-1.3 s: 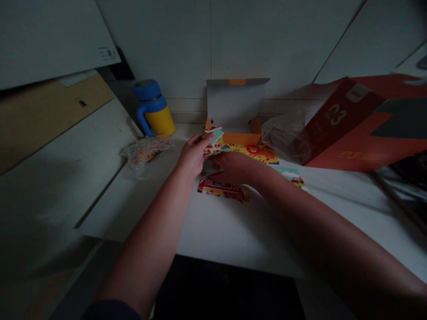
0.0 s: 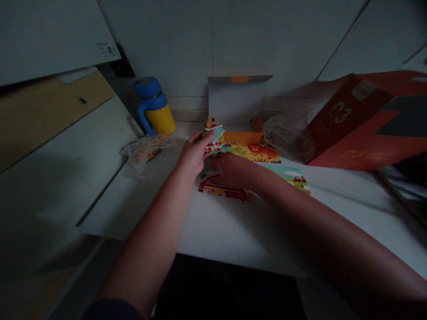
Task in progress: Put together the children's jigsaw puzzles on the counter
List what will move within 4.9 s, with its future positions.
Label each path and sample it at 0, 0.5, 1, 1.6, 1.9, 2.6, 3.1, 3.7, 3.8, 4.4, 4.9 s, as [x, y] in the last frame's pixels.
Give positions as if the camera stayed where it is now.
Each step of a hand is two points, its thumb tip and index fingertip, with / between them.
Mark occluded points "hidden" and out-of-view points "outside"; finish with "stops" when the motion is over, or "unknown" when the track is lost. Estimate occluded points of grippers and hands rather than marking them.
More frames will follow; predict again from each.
stack of puzzle pieces: [214, 138] [214, 138] [214, 138] [214, 138] [215, 139] [214, 137] [215, 138] [220, 145] [221, 145] [215, 145] [215, 146]
pale green sky puzzle piece: hidden hidden hidden hidden hidden hidden hidden [227, 138] [228, 136] [245, 174] [240, 175]
left hand: [216, 129]/[212, 133] [216, 130]/[212, 132] [216, 129]/[212, 133] [216, 131]/[212, 132] [216, 131]/[213, 132] [217, 131]/[212, 133] [216, 131]/[212, 133] [230, 140]/[224, 140] [230, 141]/[224, 139] [221, 136]/[216, 136] [221, 135]/[215, 136]
right hand: [212, 180]/[215, 171] [213, 177]/[217, 169] [218, 173]/[215, 166] [228, 177]/[229, 168] [225, 173]/[227, 164] [226, 178]/[230, 172] [221, 181]/[225, 174] [227, 141]/[234, 144] [231, 137]/[235, 140] [246, 168]/[238, 165] [239, 173]/[230, 169]

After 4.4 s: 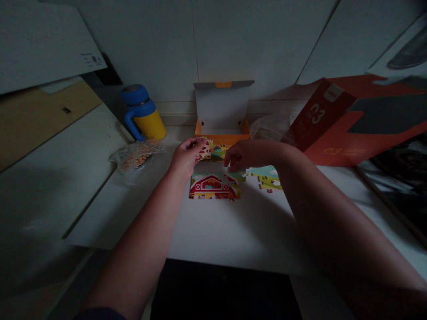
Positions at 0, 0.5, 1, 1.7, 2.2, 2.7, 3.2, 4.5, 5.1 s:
red barn puzzle section: [214, 190] [214, 190] [214, 190] [214, 190] [214, 190] [214, 190] [214, 190] [211, 183] [217, 178]
pale green sky puzzle piece: [233, 176] [228, 177] [228, 177] [228, 179] [228, 179] [228, 179] [228, 179] [224, 171] [231, 168]
sky and field puzzle section: [265, 178] [265, 178] [265, 178] [262, 180] [261, 184] [261, 185] [258, 185] [249, 178] [255, 176]
left hand: [208, 140]/[204, 140] [208, 139]/[203, 140] [208, 140]/[204, 141] [210, 140]/[205, 141] [213, 141]/[207, 142] [212, 141]/[207, 142] [213, 142]/[208, 142] [210, 140]/[206, 141] [216, 143]/[211, 143]
right hand: [234, 170]/[227, 168] [228, 175]/[220, 172] [229, 182]/[222, 174] [253, 181]/[250, 169] [248, 185]/[245, 173] [247, 184]/[242, 173] [243, 185]/[237, 174] [236, 178]/[232, 175] [237, 162]/[235, 158]

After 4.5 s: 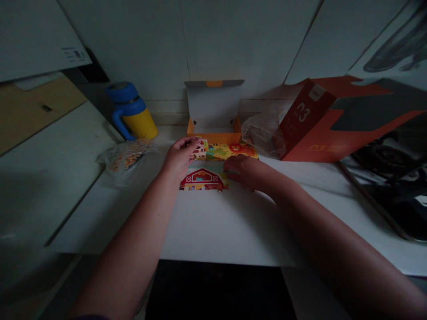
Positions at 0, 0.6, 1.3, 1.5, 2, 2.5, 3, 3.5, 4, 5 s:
stack of puzzle pieces: [197, 149] [202, 151] [216, 160] [217, 160] [207, 153] [209, 153] [209, 153] [209, 153] [209, 153] [218, 162]
red barn puzzle section: [203, 182] [209, 176] stops
sky and field puzzle section: [240, 176] [246, 174] [253, 171] stops
cow spots puzzle piece: hidden hidden [229, 153] [233, 154] [255, 143] [276, 189] [272, 189] [270, 190] stops
left hand: [202, 139]/[197, 140] [208, 142]/[203, 142] [225, 159]/[220, 149] [225, 161]/[220, 150] [216, 152]/[210, 143] [217, 152]/[210, 142] [217, 152]/[210, 143] [217, 151]/[211, 143] [217, 151]/[210, 143] [230, 174]/[225, 154]
right hand: [228, 176]/[225, 174] [229, 161]/[227, 157] [226, 156]/[227, 152] [227, 157]/[231, 153] [255, 150]/[256, 148] [278, 186]/[276, 186] [276, 189]/[276, 189] [267, 186]/[275, 185] [270, 178]/[280, 178] [225, 163]/[228, 157]

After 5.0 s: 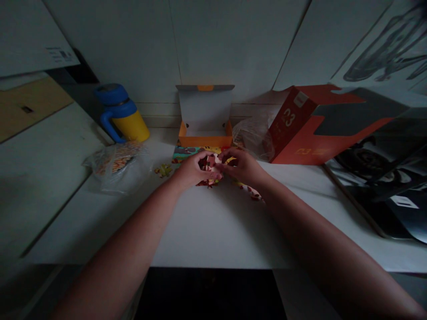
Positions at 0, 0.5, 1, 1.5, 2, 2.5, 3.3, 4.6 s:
stack of puzzle pieces: [209, 165] [200, 158] [197, 156] stops
red and pink puzzle piece: [220, 163] [231, 158] [227, 190] [241, 194] [231, 192] [227, 194] [225, 208] [235, 206]
left hand: [221, 177]/[216, 158] [212, 162]/[205, 148] [208, 159]/[199, 147] stops
right hand: [216, 166]/[219, 161] [228, 153]/[229, 155] [225, 189]/[224, 190] [238, 193]/[239, 191] [230, 188]/[228, 189] [231, 186]/[233, 181] [235, 203]/[222, 202] [239, 210]/[236, 203]

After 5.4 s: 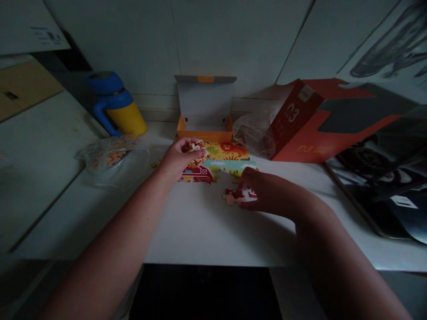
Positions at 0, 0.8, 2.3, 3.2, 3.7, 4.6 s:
stack of puzzle pieces: [196, 151] [196, 151] [195, 150] [197, 152] [213, 161] [199, 153]
red and pink puzzle piece: [235, 196] [240, 190] [241, 190] [240, 189] [239, 190] hidden
yellow and pink puzzle piece: hidden hidden hidden hidden [224, 166] [222, 192]
left hand: [207, 152]/[199, 142] [208, 152]/[199, 143] [207, 152]/[198, 142] [210, 154]/[200, 144] [225, 168]/[221, 153] [212, 155]/[204, 145]
right hand: [243, 203]/[242, 189] [247, 198]/[247, 188] [243, 198]/[244, 190] [240, 190]/[237, 188] [221, 169]/[226, 167] [227, 190]/[230, 190]

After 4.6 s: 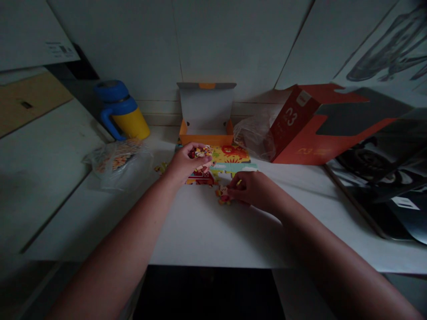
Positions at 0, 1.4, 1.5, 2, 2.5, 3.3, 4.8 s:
right hand: [229, 192]/[232, 193] [233, 196]/[235, 190] [234, 196]/[236, 191] [232, 197]/[234, 192] [233, 197]/[234, 191] [232, 197]/[228, 198] [247, 173]/[246, 165]

